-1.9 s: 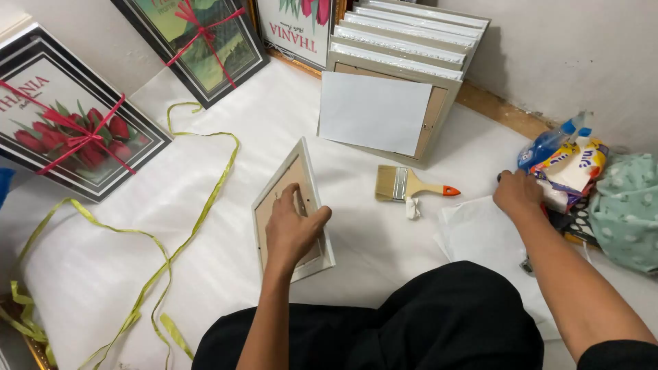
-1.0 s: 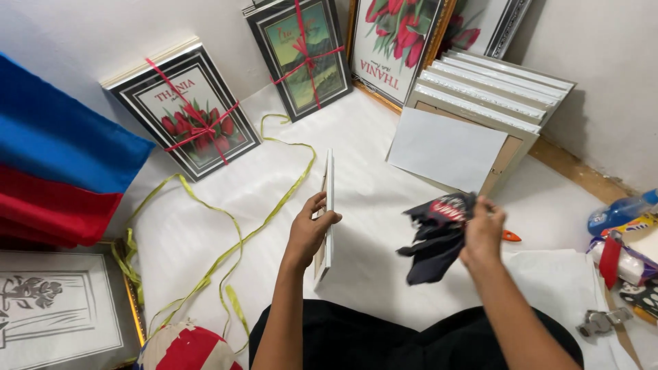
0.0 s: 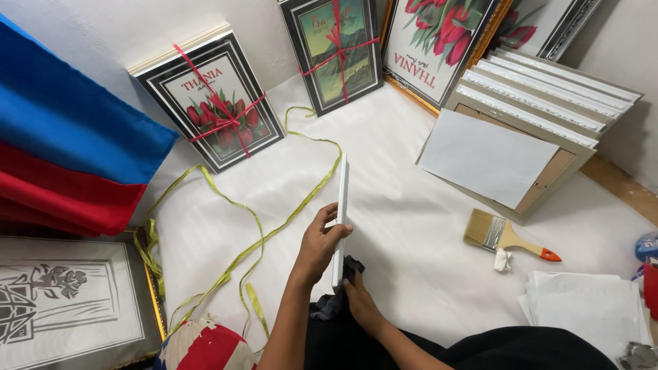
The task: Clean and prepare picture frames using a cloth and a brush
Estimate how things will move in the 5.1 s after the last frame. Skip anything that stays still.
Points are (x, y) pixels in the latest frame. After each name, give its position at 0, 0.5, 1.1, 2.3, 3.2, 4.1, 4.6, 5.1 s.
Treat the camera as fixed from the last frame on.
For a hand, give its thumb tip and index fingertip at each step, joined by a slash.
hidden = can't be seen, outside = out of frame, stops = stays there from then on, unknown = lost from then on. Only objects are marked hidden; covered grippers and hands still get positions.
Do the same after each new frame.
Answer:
small silver picture frame: (341, 220) (322, 220) (324, 226) (327, 225) (328, 226) (327, 226) (326, 200) (319, 245)
dark cleaning cloth: (342, 288) (331, 259) (343, 276) (345, 213) (353, 228) (336, 283) (334, 232) (325, 165)
left hand: (348, 230)/(343, 206) (319, 196)/(328, 216) (316, 198)/(328, 219) (330, 198)/(342, 201) (321, 197)/(336, 199) (320, 196)/(331, 204) (322, 195)/(336, 210) (314, 200)/(332, 211)
right hand: (347, 282)/(352, 267) (329, 271)/(330, 240) (344, 264)/(349, 260) (348, 207)/(344, 188) (350, 197)/(354, 201) (351, 268)/(335, 269) (322, 270)/(331, 230) (321, 168)/(325, 149)

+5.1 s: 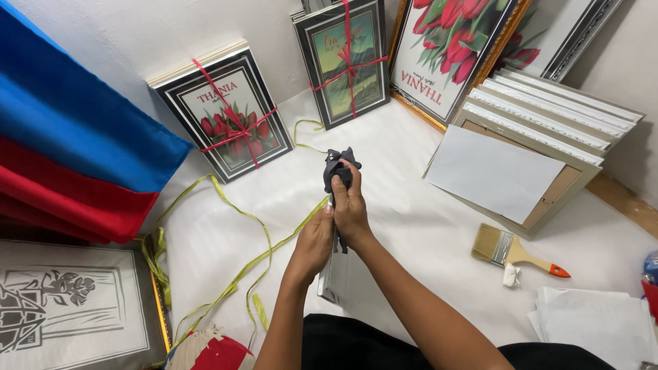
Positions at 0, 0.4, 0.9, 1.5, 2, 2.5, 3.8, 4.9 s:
small silver picture frame: (332, 252) (334, 235) (331, 235) (328, 237) (329, 221) (335, 232) (327, 234) (325, 249)
dark cleaning cloth: (338, 175) (353, 240) (343, 209) (358, 256) (332, 251) (341, 291) (351, 274) (335, 190)
left hand: (329, 208)/(344, 219) (328, 207)/(342, 215) (325, 206)/(340, 211) (312, 206)/(328, 214) (316, 205)/(331, 216) (324, 208)/(332, 213) (310, 205)/(319, 209) (316, 208)/(333, 208)
right hand: (335, 177)/(339, 159) (355, 217)/(360, 218) (346, 199)/(345, 187) (350, 244)/(362, 249) (337, 272)/(326, 238) (334, 315)/(345, 275) (359, 264)/(360, 259) (336, 207)/(329, 185)

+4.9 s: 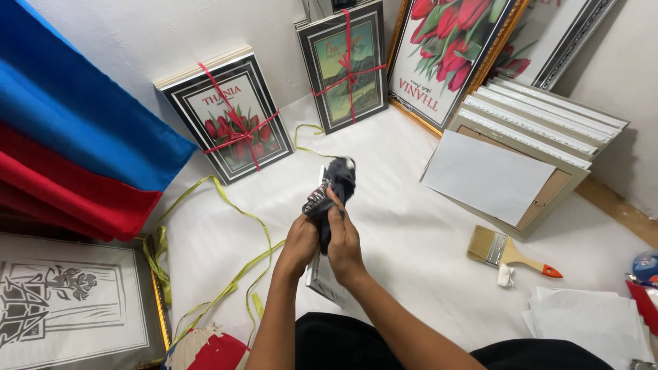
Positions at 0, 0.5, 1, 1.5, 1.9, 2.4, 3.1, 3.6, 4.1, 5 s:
small silver picture frame: (323, 252) (333, 230) (330, 235) (332, 236) (335, 237) (342, 235) (399, 252) (403, 272) stops
dark cleaning cloth: (332, 193) (340, 256) (341, 235) (355, 230) (353, 282) (466, 288) (505, 284) stops
left hand: (314, 212)/(331, 212) (326, 203)/(332, 213) (330, 202)/(338, 213) (326, 204)/(335, 214) (328, 205)/(334, 212) (348, 206)/(348, 216) (372, 238)/(359, 242) (268, 320)/(255, 320) (292, 307)/(290, 331) (347, 273)/(336, 293)
right hand: (333, 210)/(327, 189) (343, 274)/(338, 253) (346, 230)/(343, 219) (348, 221)/(350, 214) (351, 287)/(344, 284) (465, 259)/(470, 269) (429, 277)/(448, 286) (448, 286)/(452, 289) (448, 292)/(458, 288) (449, 283)/(468, 280)

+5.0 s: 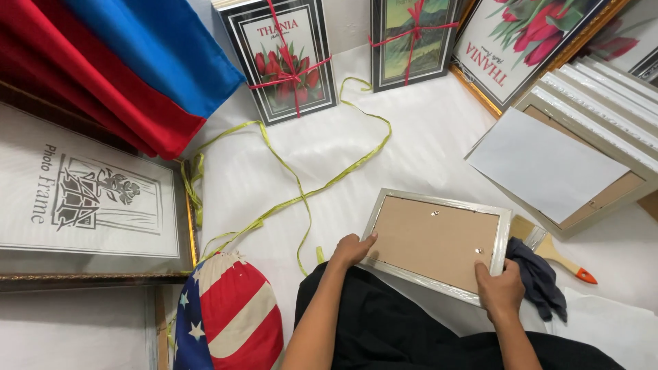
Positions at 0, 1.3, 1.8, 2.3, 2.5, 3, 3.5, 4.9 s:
small silver picture frame: (434, 244) (292, 194) (295, 196) stops
dark cleaning cloth: (537, 280) (537, 280) (537, 280) (531, 273) (541, 289) (605, 295) stops
paper sheet with grey tulip print: (545, 164) (545, 164) (545, 164) (545, 164) (545, 164) (545, 164) (538, 168) (439, 122)
left hand: (374, 234)/(358, 251) (265, 229)/(248, 236) (269, 231)/(249, 235) (355, 227)/(336, 205) (397, 254)/(386, 219) (398, 263)/(390, 231) (394, 259)/(389, 243) (393, 247)/(387, 231)
right hand: (480, 264)/(499, 265) (343, 193)/(349, 172) (340, 208)/(344, 181) (496, 256)/(490, 236) (537, 267)/(529, 263) (564, 215)/(583, 202) (599, 179)/(624, 166) (451, 180)/(452, 147)

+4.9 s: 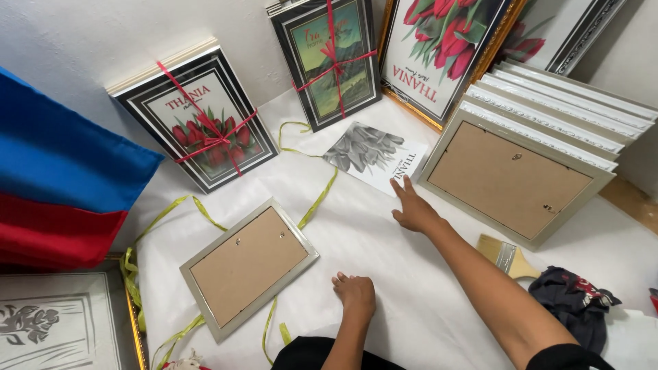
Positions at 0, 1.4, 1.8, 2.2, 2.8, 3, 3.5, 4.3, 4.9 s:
dark cleaning cloth: (574, 302) (574, 302) (574, 302) (574, 302) (574, 302) (574, 302) (545, 307) (397, 324) (408, 300)
larger white-edged picture frame: (509, 180) (495, 235) (497, 293) (433, 325) (419, 318) (418, 324) (398, 311) (381, 314) (383, 321)
left hand: (361, 298)/(352, 280) (363, 307)/(356, 291) (378, 285)/(338, 257) (357, 295)/(320, 271) (406, 293)/(390, 257) (399, 292)/(385, 253) (394, 282)/(376, 259) (374, 260)/(379, 273) (377, 262)/(382, 272)
right hand: (400, 215)/(394, 180) (510, 246)/(497, 243) (512, 291)/(491, 277) (473, 300)/(460, 290) (404, 328)/(398, 315) (406, 341)/(395, 299) (540, 289)/(553, 272) (394, 327)/(386, 313) (407, 299)/(385, 287)

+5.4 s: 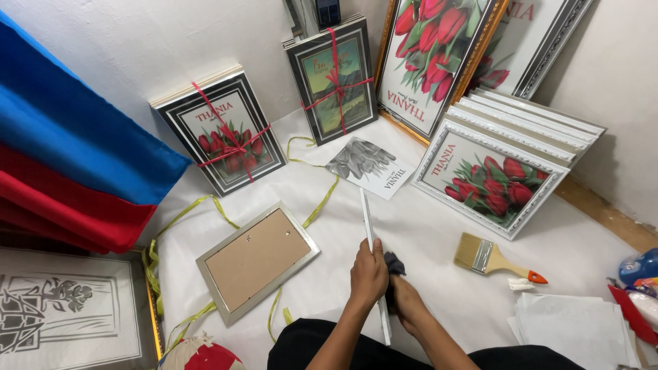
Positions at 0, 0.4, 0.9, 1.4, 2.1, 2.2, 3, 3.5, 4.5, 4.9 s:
dark cleaning cloth: (393, 271) (392, 253) (389, 233) (389, 249) (383, 197) (384, 214) (405, 323) (389, 244) (387, 220) (390, 253)
left hand: (376, 241)/(377, 247) (377, 243)/(364, 233) (379, 236)/(367, 231) (376, 240)/(366, 232) (375, 215)/(367, 207) (373, 216)/(365, 208) (372, 217)/(363, 210) (365, 213)/(357, 203) (367, 213)/(361, 203) (370, 215)/(363, 204)
right hand: (391, 277)/(378, 287) (387, 266)/(371, 265) (391, 245)/(381, 237) (382, 258)/(385, 251) (382, 214)/(378, 205) (375, 225)/(373, 221) (406, 334)/(400, 338) (394, 252)/(377, 250) (384, 234)/(374, 236) (393, 263)/(381, 264)

